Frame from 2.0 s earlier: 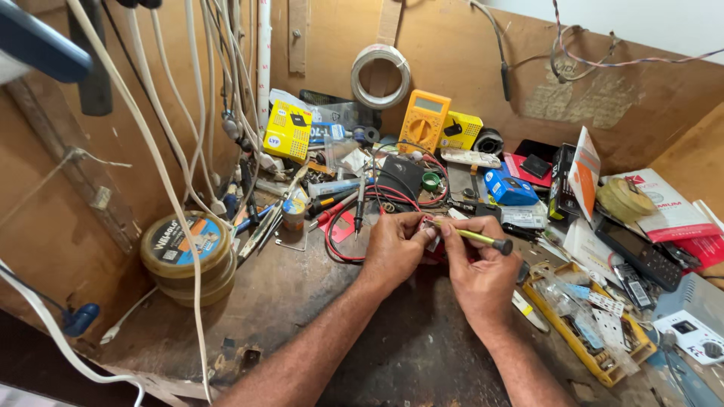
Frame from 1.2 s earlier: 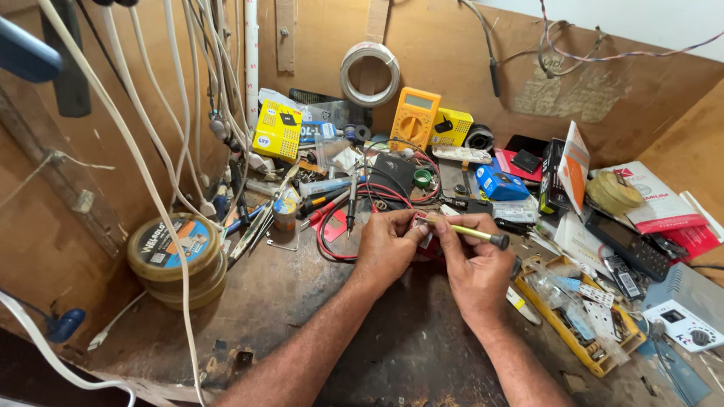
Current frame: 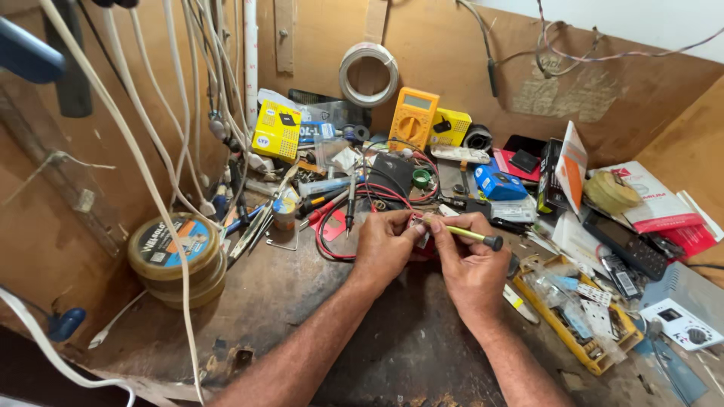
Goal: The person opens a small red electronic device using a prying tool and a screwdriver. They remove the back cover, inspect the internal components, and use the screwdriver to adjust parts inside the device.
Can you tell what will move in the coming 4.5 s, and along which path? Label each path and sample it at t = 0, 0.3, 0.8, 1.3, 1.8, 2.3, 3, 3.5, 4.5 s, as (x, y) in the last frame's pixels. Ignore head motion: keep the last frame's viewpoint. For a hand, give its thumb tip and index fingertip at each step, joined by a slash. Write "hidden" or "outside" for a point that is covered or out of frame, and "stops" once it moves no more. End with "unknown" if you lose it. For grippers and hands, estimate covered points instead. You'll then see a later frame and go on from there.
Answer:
small red phone body: (423, 244) (440, 242) (439, 241) (437, 240) (435, 239) (441, 239) (440, 236) (439, 236) (442, 218)
yellow-green screwdriver with black cap: (464, 233) (497, 230) (489, 234) (486, 233) (483, 235) (493, 230) (491, 235) (489, 237) (551, 239)
left hand: (424, 225)/(430, 220) (426, 226)/(432, 214) (426, 228)/(433, 213) (427, 229)/(431, 215) (427, 227)/(430, 214) (427, 229)/(430, 213) (427, 232)/(432, 213) (426, 233)/(432, 215) (417, 211)/(414, 209)
right hand: (436, 226)/(439, 222) (467, 218)/(469, 217) (458, 224)/(460, 223) (456, 224)/(457, 223) (450, 224)/(455, 224) (464, 220)/(464, 220) (459, 224)/(462, 225) (457, 224)/(460, 227) (549, 224)/(536, 223)

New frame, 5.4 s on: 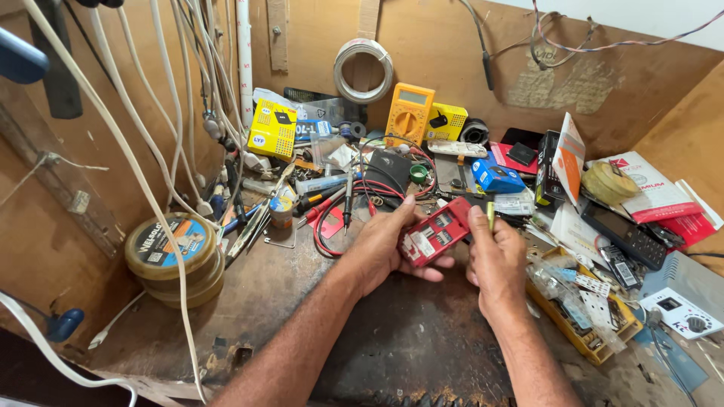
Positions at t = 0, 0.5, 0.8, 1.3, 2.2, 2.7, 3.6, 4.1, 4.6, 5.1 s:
small red phone body: (437, 233) (426, 218) (431, 209) (433, 210) (430, 209) (430, 209) (419, 205) stops
yellow-green screwdriver with black cap: (491, 215) (515, 206) (500, 213) (465, 213) (450, 214) (455, 210) (504, 196) (504, 202) (480, 210) (467, 210)
left hand: (408, 196)/(437, 223) (412, 206)/(430, 187) (418, 198)/(429, 177) (419, 200)/(429, 174) (420, 197)/(425, 172) (421, 201)/(425, 173) (409, 194)/(420, 185) (428, 214)/(431, 196) stops
right hand: (478, 209)/(471, 235) (506, 209)/(503, 207) (487, 213)/(513, 208) (450, 220)/(495, 181) (439, 212)/(468, 182) (448, 210)/(469, 179) (498, 195)/(531, 164) (487, 207)/(529, 172) (465, 215)/(502, 179) (452, 218)/(481, 181)

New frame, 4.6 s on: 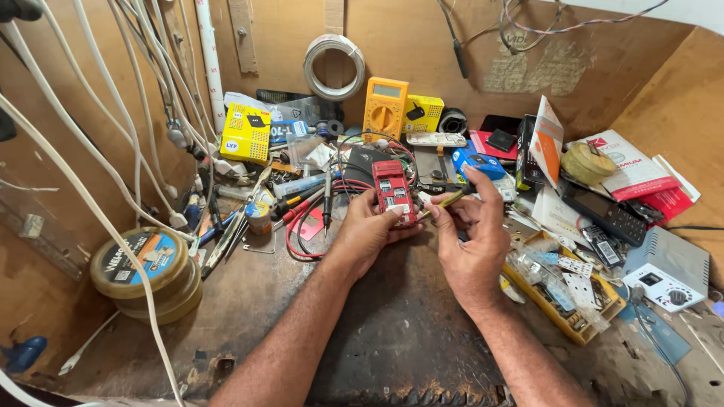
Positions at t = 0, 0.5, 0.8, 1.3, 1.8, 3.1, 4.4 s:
right hand: (435, 206)/(468, 168) (423, 210)/(448, 171) (427, 212)/(450, 168) (434, 205)/(456, 165) (445, 199)/(473, 166) (430, 204)/(451, 169) (427, 212)/(447, 170)

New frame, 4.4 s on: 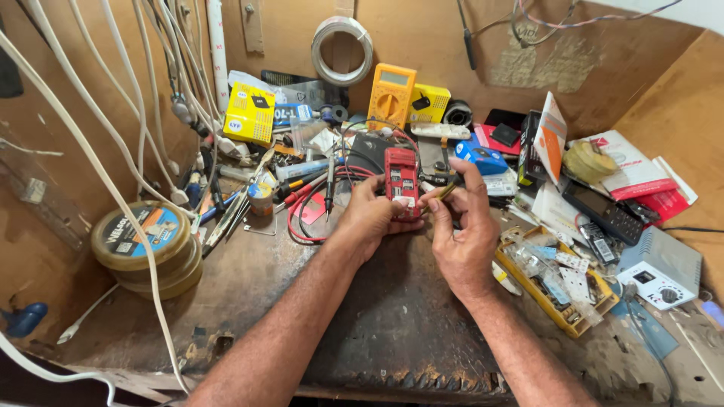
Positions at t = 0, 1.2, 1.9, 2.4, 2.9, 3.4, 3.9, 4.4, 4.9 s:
right hand: (433, 200)/(456, 158) (420, 197)/(447, 161) (422, 200)/(455, 160) (430, 198)/(458, 156) (427, 193)/(452, 158) (435, 187)/(459, 156) (440, 185)/(461, 147) (450, 192)/(468, 155) (439, 189)/(462, 153)

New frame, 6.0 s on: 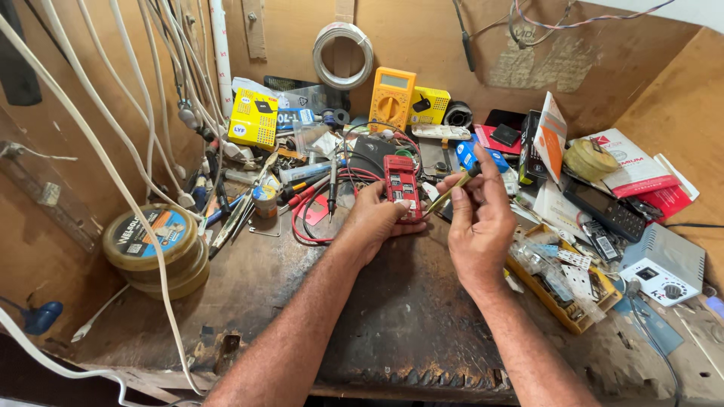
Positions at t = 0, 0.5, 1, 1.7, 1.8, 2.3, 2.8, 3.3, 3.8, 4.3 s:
small red phone body: (403, 188) (400, 187) (396, 175) (385, 181) (385, 181) (386, 182) (387, 181) (387, 184) (384, 184) (406, 202)
yellow-green screwdriver with black cap: (454, 188) (458, 188) (457, 188) (451, 190) (452, 190) (452, 192) (452, 193) (448, 196) (443, 198) (479, 174)
left hand: (410, 202)/(410, 188) (408, 203)/(410, 191) (410, 194)/(412, 177) (405, 192)/(402, 182) (405, 192)/(401, 182) (406, 193)/(403, 186) (405, 195)/(402, 190) (408, 198)/(401, 190) (397, 198)/(373, 175) (408, 204)/(397, 176)
right hand: (453, 187)/(476, 149) (464, 185)/(487, 144) (444, 201)/(451, 177) (439, 197)/(429, 200) (439, 197)/(429, 200) (434, 198)/(430, 196) (431, 200)/(431, 202) (424, 204)/(430, 211) (431, 208)/(434, 209) (469, 185)/(459, 179)

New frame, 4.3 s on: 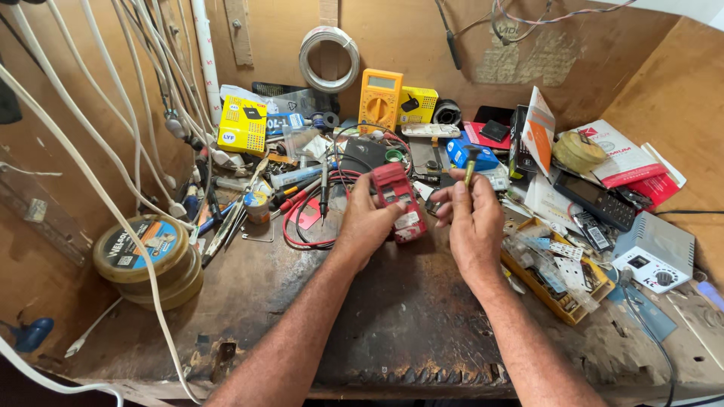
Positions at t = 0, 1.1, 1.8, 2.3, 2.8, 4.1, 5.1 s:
small red phone body: (398, 202) (404, 207) (410, 213) (409, 213) (407, 215) (409, 219) (411, 223)
yellow-green screwdriver with black cap: (469, 173) (455, 186) (453, 187) (440, 187) (426, 192) (434, 151) (434, 158)
left hand: (401, 205)/(389, 177) (411, 212)/(399, 170) (406, 231)/(400, 167) (405, 230)/(401, 169) (404, 232)/(405, 176) (410, 224)/(413, 176) (413, 227)/(419, 184)
right hand: (460, 184)/(450, 178) (442, 192)/(477, 155) (441, 192)/(473, 153) (431, 190)/(459, 155) (414, 197)/(439, 162) (424, 152)/(459, 114) (425, 160)/(458, 125)

